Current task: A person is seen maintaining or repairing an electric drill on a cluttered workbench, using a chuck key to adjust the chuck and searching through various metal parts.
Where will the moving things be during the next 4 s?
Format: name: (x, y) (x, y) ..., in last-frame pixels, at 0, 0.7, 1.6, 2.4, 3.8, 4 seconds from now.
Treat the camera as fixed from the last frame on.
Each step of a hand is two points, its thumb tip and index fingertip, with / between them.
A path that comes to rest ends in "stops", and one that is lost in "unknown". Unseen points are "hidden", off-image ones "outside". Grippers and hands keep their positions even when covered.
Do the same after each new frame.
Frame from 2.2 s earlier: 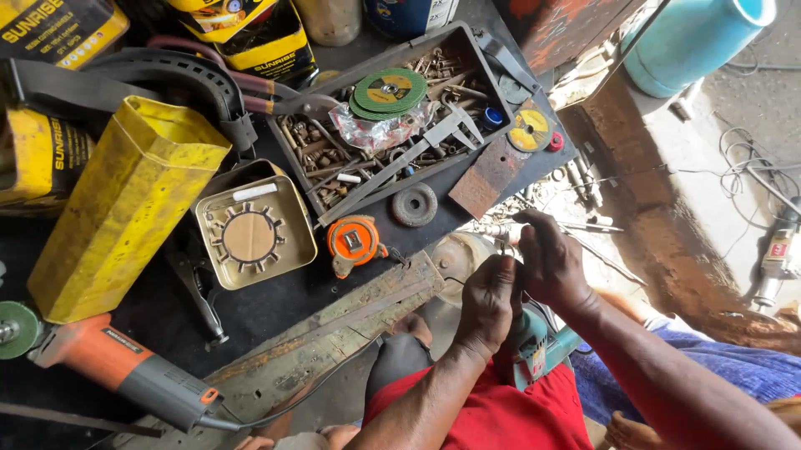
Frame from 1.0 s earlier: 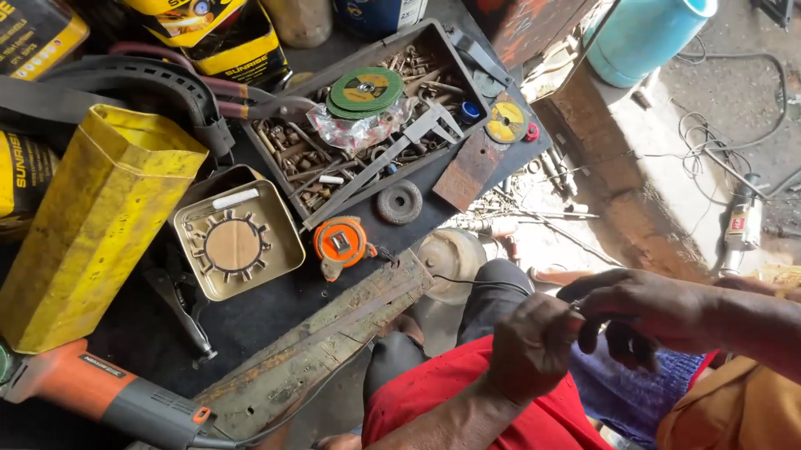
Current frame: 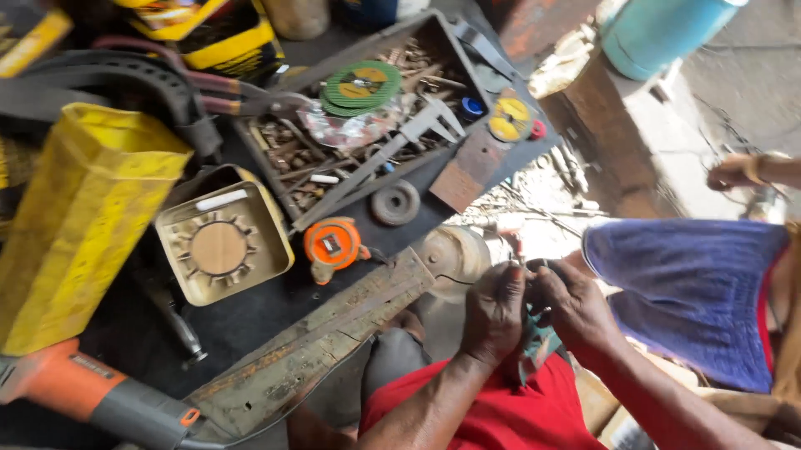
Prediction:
teal electric drill: (536, 340) (532, 353) (505, 290) (506, 331) (453, 328) (468, 342)
left hand: (516, 269)/(530, 279) (492, 256)/(515, 271) (481, 264)/(498, 272) (333, 206)/(365, 193) (455, 339)/(437, 319) (463, 350)/(446, 336)
right hand: (540, 271)/(533, 269) (529, 268)/(515, 272) (549, 225)/(538, 243) (496, 304)/(468, 293) (458, 278)/(444, 267) (444, 296)/(431, 282)

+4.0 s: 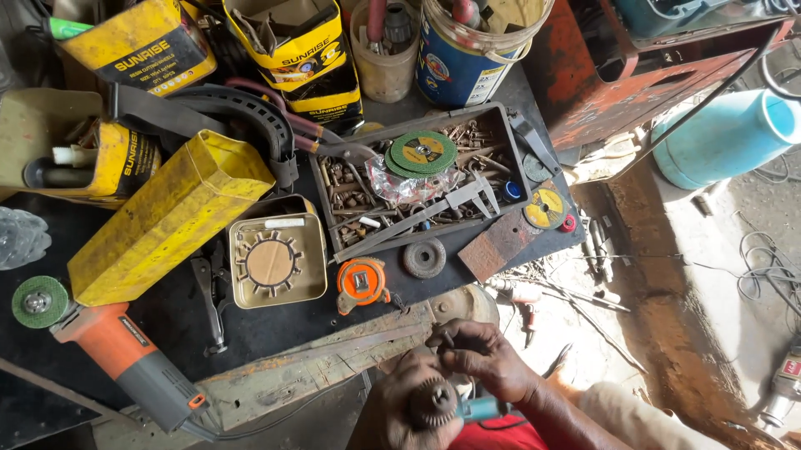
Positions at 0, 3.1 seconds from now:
right hand: (448, 356)/(439, 340) (400, 244)/(382, 220)

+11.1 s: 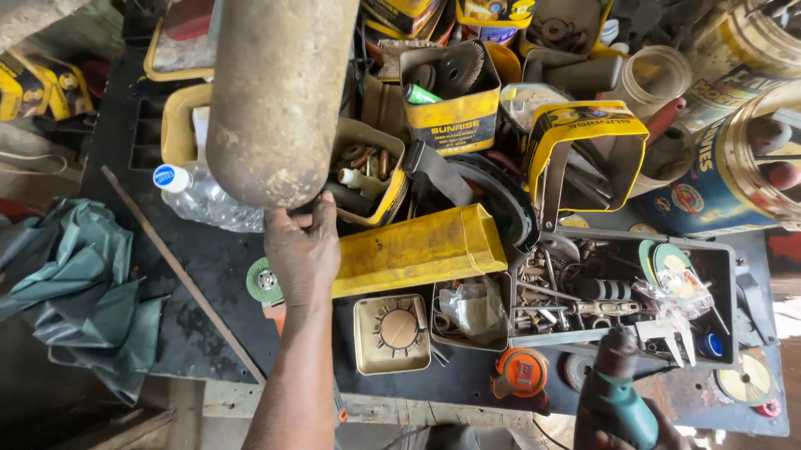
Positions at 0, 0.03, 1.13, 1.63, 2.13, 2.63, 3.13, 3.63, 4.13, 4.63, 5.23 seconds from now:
teal electric drill: hidden hidden (587, 351) (583, 347) (585, 343) (584, 340) (580, 341) (581, 339) stops
long yellow plastic box: (413, 250) (413, 250) (413, 250) (413, 250) (413, 250) (413, 250) (413, 250) (399, 252) (395, 253) (358, 211) (222, 189)
yellow Sunrise tin with fittings: (363, 172) (363, 171) (303, 198) (354, 107) (345, 99) (325, 84) (334, 177) stops
left hand: (326, 199)/(301, 206) (326, 198)/(298, 199) (289, 234)/(261, 207) (322, 135)/(323, 132) (305, 115)/(322, 113) (280, 155)/(278, 152) (299, 195)/(283, 181) (395, 299)/(364, 234) (378, 282)/(362, 254) (362, 287)/(316, 244) (267, 219)/(215, 214)

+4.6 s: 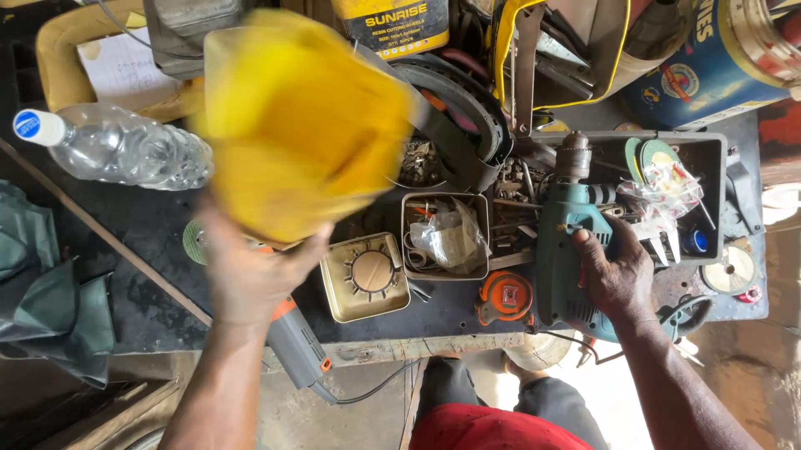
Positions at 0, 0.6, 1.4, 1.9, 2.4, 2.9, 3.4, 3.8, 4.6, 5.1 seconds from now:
steel chuck key: hidden hidden hidden hidden hidden hidden hidden (447, 235) (416, 249) (393, 326)
long yellow plastic box: (300, 131) (120, 123) (174, 129) stops
small clear plastic bag: (447, 235) (447, 235) (447, 235) (391, 163) (360, 237) (353, 222) stops
left hand: (323, 223)/(255, 178) (186, 154)/(113, 153) (440, 257)/(440, 212) (386, 193)/(378, 196) (358, 251)/(342, 236) (425, 230)/(433, 226) (435, 232)/(441, 229) (439, 241)/(434, 234) (405, 259)/(387, 233) (376, 314)/(374, 291)

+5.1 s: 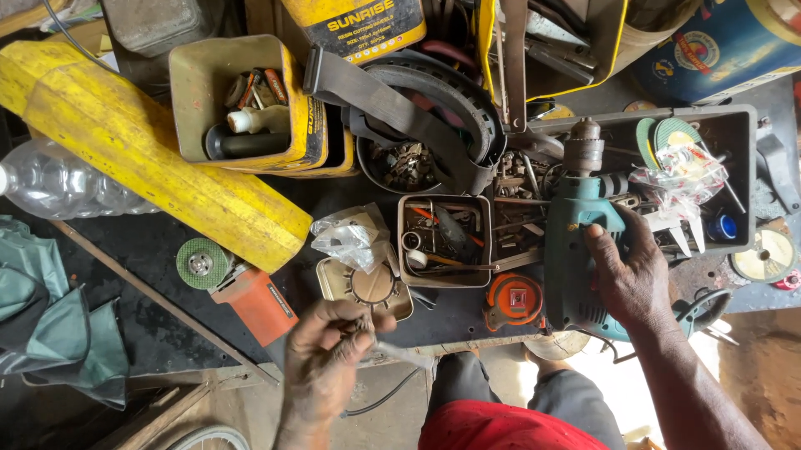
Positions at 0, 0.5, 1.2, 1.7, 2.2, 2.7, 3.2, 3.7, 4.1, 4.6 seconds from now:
teal electric drill: (582, 246) (590, 246) (537, 395) outside outside outside outside outside outside outside
steel chuck key: (388, 349) (454, 364) (504, 402) (544, 433) outside outside outside outside outside outside
left hand: (370, 337)/(366, 313) (464, 366)/(474, 357) (536, 407)/(538, 339) outside outside outside outside outside outside outside
right hand: (596, 228)/(609, 208) (575, 261)/(619, 213) (543, 419)/(546, 369) outside/(526, 411) outside outside outside outside outside outside

